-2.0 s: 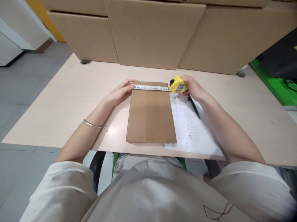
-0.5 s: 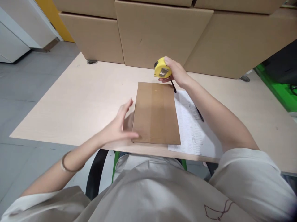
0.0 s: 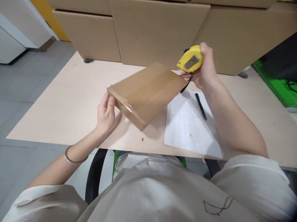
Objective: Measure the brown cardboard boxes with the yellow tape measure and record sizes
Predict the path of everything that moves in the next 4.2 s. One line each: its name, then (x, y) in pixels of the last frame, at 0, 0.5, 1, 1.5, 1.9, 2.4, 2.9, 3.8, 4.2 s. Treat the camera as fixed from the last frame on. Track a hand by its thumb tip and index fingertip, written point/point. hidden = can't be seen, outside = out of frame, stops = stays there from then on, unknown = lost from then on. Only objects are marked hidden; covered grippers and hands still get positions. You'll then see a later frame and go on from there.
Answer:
small flat brown cardboard box: (148, 94) (154, 104) (154, 107) (153, 110) (155, 108) stops
yellow tape measure: (191, 60) (200, 106) (142, 79) (138, 82) (144, 82) (198, 90) (196, 89) (165, 89) (153, 89)
left hand: (114, 94)/(122, 91) (128, 85)/(130, 85) (133, 99)/(131, 83) (132, 99)/(131, 84) (128, 86)/(133, 85) (129, 86)/(131, 88) (130, 85)/(131, 88) (133, 103)/(136, 88) (133, 103)/(136, 85)
right hand: (195, 38)/(185, 62) (203, 94)/(194, 103) (131, 56)/(138, 80) (122, 70)/(137, 82) (132, 70)/(141, 82) (196, 81)/(196, 89) (194, 78)/(191, 88) unknown

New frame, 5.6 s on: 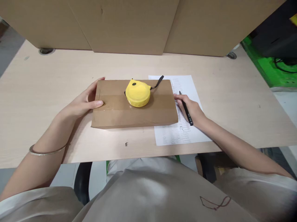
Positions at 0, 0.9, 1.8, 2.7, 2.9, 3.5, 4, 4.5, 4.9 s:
black pen: (186, 109) (214, 101) (215, 101) (217, 101) (216, 101) (218, 101) (218, 101) stops
right hand: (174, 102)/(170, 99) (178, 109)/(188, 107) (179, 109)/(189, 108) (178, 109)/(190, 108) (178, 109)/(190, 108) (178, 109)/(191, 108) (178, 108)/(191, 108) (180, 109)/(192, 109) (181, 109)/(193, 108)

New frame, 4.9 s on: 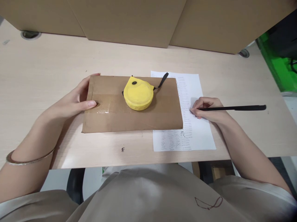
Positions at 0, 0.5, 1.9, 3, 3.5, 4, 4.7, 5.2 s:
small flat brown cardboard box: (133, 104) (133, 103) (133, 104) (136, 104) (138, 103) (134, 80) (141, 101) (144, 102)
yellow tape measure: (138, 94) (138, 94) (138, 94) (138, 94) (186, 81) outside outside (131, 10)
left hand: (99, 104)/(100, 75) (97, 105)/(100, 75) (99, 104)/(100, 74) (100, 105)/(107, 75) (97, 86)/(101, 80) unknown
right hand: (184, 112)/(197, 112) (185, 112)/(197, 111) (189, 112)/(199, 112) (150, 90)/(163, 81) (167, 88)/(184, 82) outside/(193, 17) unknown

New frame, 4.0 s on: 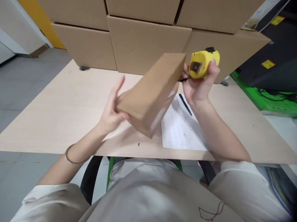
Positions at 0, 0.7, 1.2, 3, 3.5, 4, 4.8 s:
small flat brown cardboard box: (152, 94) (156, 107) (157, 109) (133, 109) (142, 115) (150, 120) (150, 118)
yellow tape measure: (203, 63) (162, 57) (158, 65) (178, 78) (149, 83) (137, 89) (161, 91)
right hand: (208, 56)/(184, 67) (159, 46)/(158, 60) (150, 52)/(156, 68) (185, 61)/(174, 76) (145, 62)/(147, 84) (128, 80)/(140, 89) unknown

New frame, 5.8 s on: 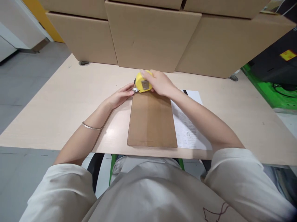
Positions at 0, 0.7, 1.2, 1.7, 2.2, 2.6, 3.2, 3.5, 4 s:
small flat brown cardboard box: (152, 117) (150, 109) (150, 106) (151, 111) (155, 113) (156, 113) (152, 111) stops
yellow tape measure: (144, 82) (172, 71) (208, 105) (196, 87) (128, 88) (126, 90) (195, 94) (194, 96) (192, 98)
left hand: (135, 93)/(141, 86) (131, 133)/(123, 109) (124, 89)/(126, 83) (128, 99)/(128, 89) (132, 104)/(131, 92) (131, 104)/(132, 85) (130, 102)/(129, 82) stops
right hand: (130, 69)/(144, 82) (176, 53)/(169, 70) (217, 93)/(199, 100) (200, 76)/(186, 81) (110, 84)/(120, 92) (114, 91)/(122, 96) (181, 92)/(184, 98) (180, 95)/(184, 100) (176, 97)/(183, 102)

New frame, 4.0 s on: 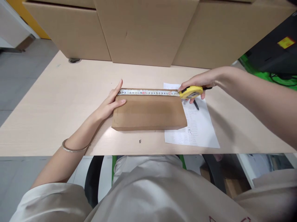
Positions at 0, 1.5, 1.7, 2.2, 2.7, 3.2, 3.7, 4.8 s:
small flat brown cardboard box: (149, 109) (147, 102) (149, 102) (147, 102) stops
yellow tape measure: (191, 93) (150, 66) (154, 69) (163, 93) (166, 95) stops
black pen: (196, 105) (196, 105) (196, 105) (196, 105) (196, 105) (209, 91) (220, 107) (220, 108)
left hand: (127, 100)/(123, 79) (141, 129)/(130, 104) (145, 130)/(129, 106) (157, 129)/(136, 106) (187, 155)/(189, 140) (189, 161)/(186, 135) (188, 160)/(185, 136) (188, 158)/(186, 136)
right hand: (174, 93)/(182, 98) (135, 55)/(143, 63) (143, 73)/(150, 71) (153, 97)/(164, 88) (188, 77)/(192, 83) (191, 105)/(195, 109) (186, 113)/(198, 113) (186, 113)/(197, 114)

